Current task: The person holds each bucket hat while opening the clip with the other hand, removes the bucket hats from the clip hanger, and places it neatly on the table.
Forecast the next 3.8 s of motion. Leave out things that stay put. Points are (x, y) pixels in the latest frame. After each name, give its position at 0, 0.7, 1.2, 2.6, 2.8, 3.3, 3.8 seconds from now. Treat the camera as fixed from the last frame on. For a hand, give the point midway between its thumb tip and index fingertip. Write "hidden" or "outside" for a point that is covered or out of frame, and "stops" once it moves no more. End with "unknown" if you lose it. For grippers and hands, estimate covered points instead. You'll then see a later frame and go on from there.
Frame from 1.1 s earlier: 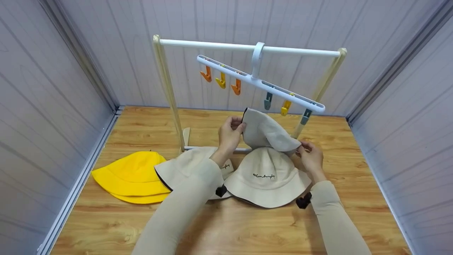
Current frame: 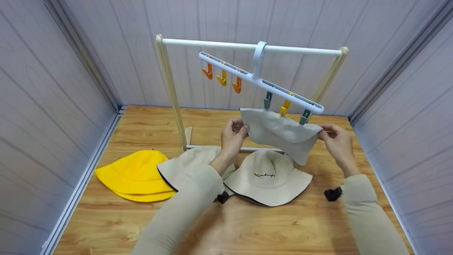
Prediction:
light gray bucket hat with round logo: (281, 135) (308, 155) (321, 167) (324, 177) stops
left hand: (244, 123) (264, 150) (279, 168) (296, 195) (297, 196) (295, 195) (269, 176)
right hand: (317, 127) (340, 142) (348, 147) (338, 150) (336, 150) (337, 153) (343, 145)

